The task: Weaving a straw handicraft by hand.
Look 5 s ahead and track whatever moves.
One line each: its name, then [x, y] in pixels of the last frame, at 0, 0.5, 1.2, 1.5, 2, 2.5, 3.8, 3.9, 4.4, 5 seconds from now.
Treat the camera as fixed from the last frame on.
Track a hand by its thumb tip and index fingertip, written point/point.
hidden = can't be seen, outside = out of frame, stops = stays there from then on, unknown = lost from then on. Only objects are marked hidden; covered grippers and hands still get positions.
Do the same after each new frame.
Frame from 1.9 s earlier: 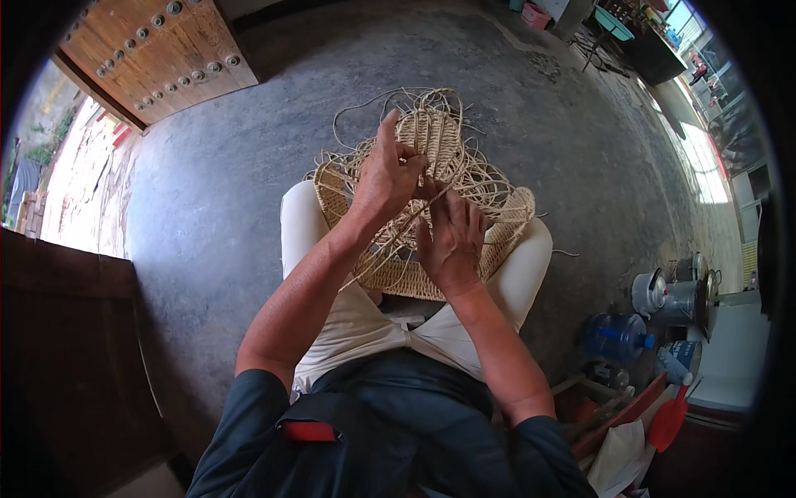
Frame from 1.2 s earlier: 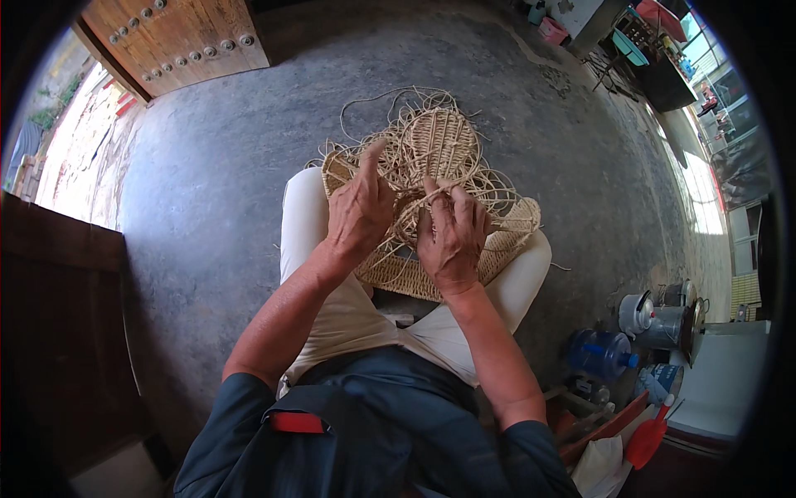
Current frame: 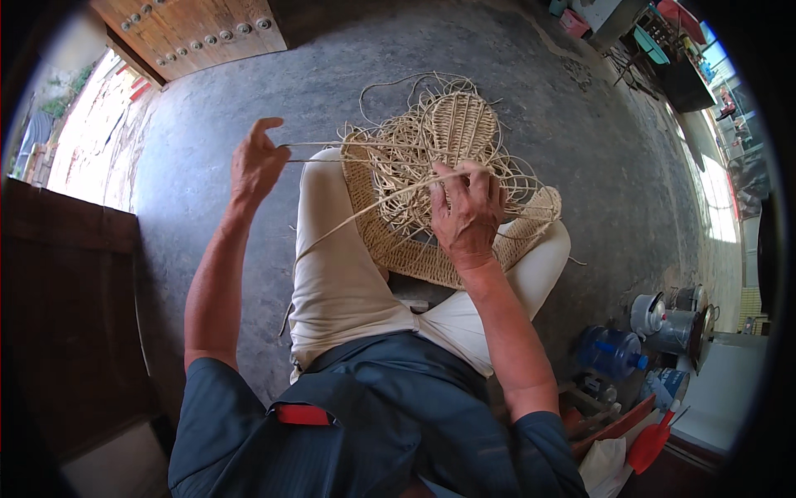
long twisted straw cord: [330, 149] [223, 204] [322, 133] [193, 249] [392, 174] [398, 112] [210, 232] [187, 262] [349, 222] [357, 209]
left hand: [281, 152]/[280, 125] [137, 218]/[115, 204] [296, 134]/[289, 134] [128, 242]/[126, 241] [378, 191]/[378, 180] [374, 95]/[361, 90] [108, 270]/[116, 272] [92, 287]/[99, 288] [262, 203]/[256, 184] [331, 210]/[336, 194]
right hand: [437, 184]/[438, 164] [442, 183]/[440, 170] [442, 179]/[440, 169] [434, 180]/[435, 167] [430, 182]/[437, 166] [432, 165]/[442, 167] [431, 166]/[438, 171] [432, 167]/[438, 172] [447, 154]/[453, 156] [452, 153]/[462, 152]

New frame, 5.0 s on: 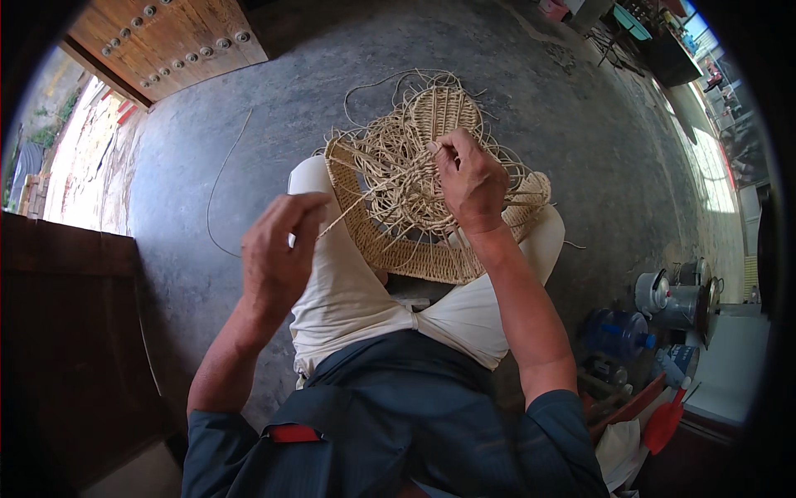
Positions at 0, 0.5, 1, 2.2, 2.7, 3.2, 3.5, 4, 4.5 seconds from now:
long twisted straw cord: [346, 212] [328, 203] [319, 197] [328, 197] [500, 181] [520, 120] [525, 106] [495, 58] [495, 57]
left hand: [319, 214]/[323, 197] [432, 151]/[426, 150] [432, 164]/[434, 158] [426, 164]/[431, 159] [438, 178]/[450, 161] [440, 177]/[449, 159] [446, 168]/[451, 157] [447, 181]/[450, 168] [450, 178]/[449, 163]
right hand: [437, 148]/[447, 147] [441, 130]/[453, 131] [448, 150]/[452, 135] [441, 152]/[457, 146] [540, 166]/[544, 161] [588, 110]/[597, 113] [579, 98]/[594, 97] [490, 156]/[502, 120] [458, 142]/[466, 108]

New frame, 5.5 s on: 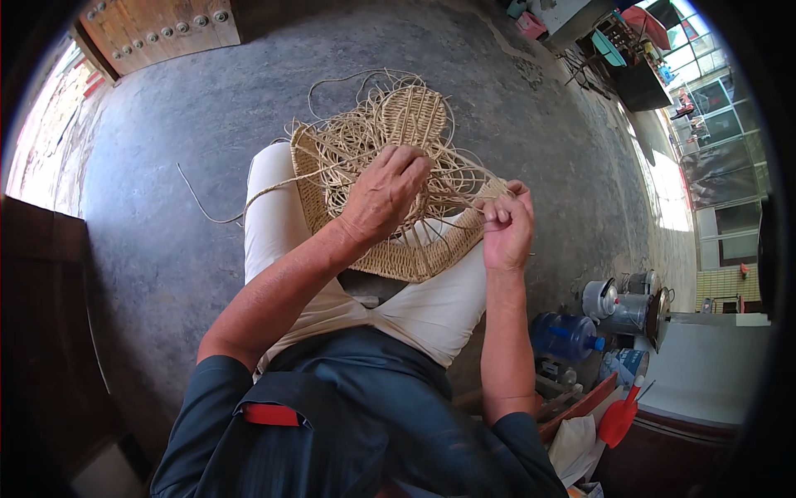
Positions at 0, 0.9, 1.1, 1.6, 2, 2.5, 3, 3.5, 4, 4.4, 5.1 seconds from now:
woven straw handicraft: [396, 187] [395, 182] [400, 189] [392, 195] [398, 191] [384, 190] [413, 183] [394, 189] [392, 185] [400, 187] [389, 184]
long twisted straw cord: [466, 187] [427, 196] [410, 219] [542, 265] [487, 318] [500, 312] [499, 309] [365, 151] [355, 138] [165, 206] [335, 201]
left hand: [421, 181]/[428, 165] [422, 171]/[421, 168] [417, 164]/[414, 162] [405, 143]/[402, 141] [406, 138]/[407, 132] [383, 131]/[386, 125] [376, 139]/[383, 130] [341, 116]/[342, 111] [305, 103]/[310, 97] [16, 264]/[22, 264] [289, 244]/[289, 228]
right hand: [503, 198]/[510, 181] [457, 179]/[460, 161] [455, 172]/[451, 165] [611, 328]/[606, 336] [555, 319]/[562, 325] [573, 314]/[568, 297] [638, 446]/[641, 444] [432, 184]/[429, 160] [407, 170]/[419, 161] [429, 171]/[438, 168] [426, 164]/[439, 166]

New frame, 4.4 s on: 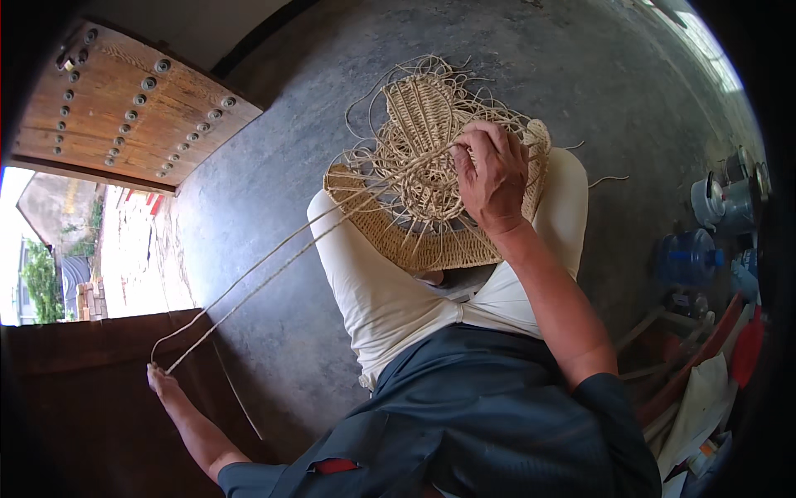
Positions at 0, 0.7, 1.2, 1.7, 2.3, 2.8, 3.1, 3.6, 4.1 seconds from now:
long twisted straw cord: [267, 274] [405, 210] [462, 142] [418, 177] [431, 102] [439, 151] [440, 154] [423, 171] [390, 129]
left hand: [150, 362]/[156, 360] [366, 270]/[363, 255] [437, 130]/[436, 111] [376, 156]/[373, 150] [374, 76]/[370, 73] [402, 130]/[375, 104] [411, 129]/[385, 105] [385, 164]/[380, 172] [362, 122]/[357, 121]
right hand: [453, 148]/[457, 141] [448, 143]/[459, 139] [448, 147]/[452, 144] [439, 166]/[432, 147] [438, 184]/[425, 138] [440, 184]/[423, 147] [441, 183]/[423, 147] [440, 178]/[421, 146] [436, 180]/[409, 154]

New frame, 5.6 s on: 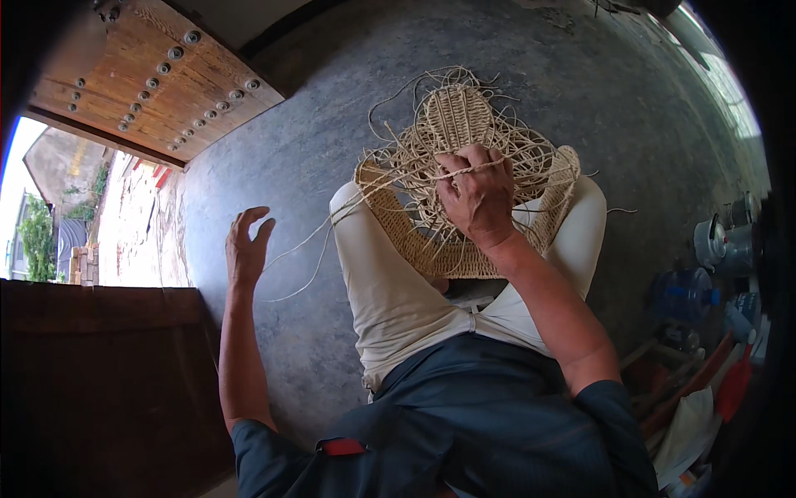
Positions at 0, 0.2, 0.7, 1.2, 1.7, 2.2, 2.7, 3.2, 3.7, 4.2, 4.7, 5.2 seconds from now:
long twisted straw cord: [336, 218] [421, 174] [423, 172] [408, 166] [352, 210] [305, 294] [423, 166] [361, 129] [391, 181] [284, 304] [384, 231] [363, 227]
left hand: [267, 230]/[259, 217] [390, 176]/[386, 162] [405, 169]/[400, 161] [363, 168]/[366, 158] [320, 212]/[315, 201] [403, 239]/[406, 233] [414, 170]/[413, 165] [425, 135]/[409, 115] [373, 203]/[376, 180] [197, 417]/[194, 414] [311, 286]/[308, 276] [459, 157]/[448, 152]
right hand: [445, 178]/[439, 161] [448, 176]/[440, 158] [450, 176]/[441, 157] [447, 175]/[442, 158] [444, 173]/[443, 158] [435, 172]/[443, 163] [439, 158]/[449, 156] [442, 167]/[448, 168] [430, 168]/[444, 165] [433, 157]/[442, 158] [441, 148]/[449, 146] [468, 139]/[473, 136]

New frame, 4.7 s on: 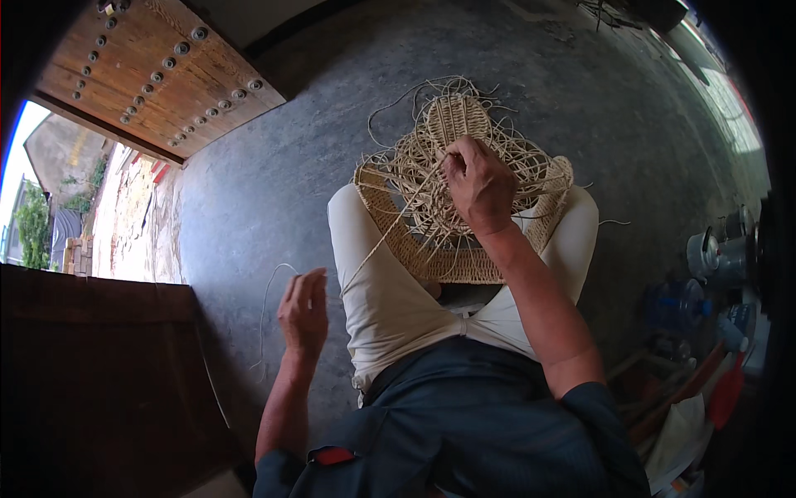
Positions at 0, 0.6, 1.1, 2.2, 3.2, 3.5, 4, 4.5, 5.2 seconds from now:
long twisted straw cord: [386, 234] [365, 230] [367, 225] [361, 213] [479, 150] [545, 129] [474, 17] [453, 24] [464, 86]
left hand: [310, 285]/[308, 274] [462, 168]/[451, 162] [464, 158]/[461, 159] [464, 165]/[460, 158] [454, 176]/[457, 161] [466, 179]/[474, 160] [475, 167]/[472, 160] [478, 171]/[474, 164] [478, 174]/[474, 165]
right hand: [445, 157]/[453, 156] [471, 150]/[476, 147] [462, 140]/[472, 137] [476, 141]/[471, 126] [523, 151]/[524, 146] [607, 113]/[607, 106] [524, 150]/[526, 125] [475, 143]/[479, 108] [516, 145]/[517, 119]

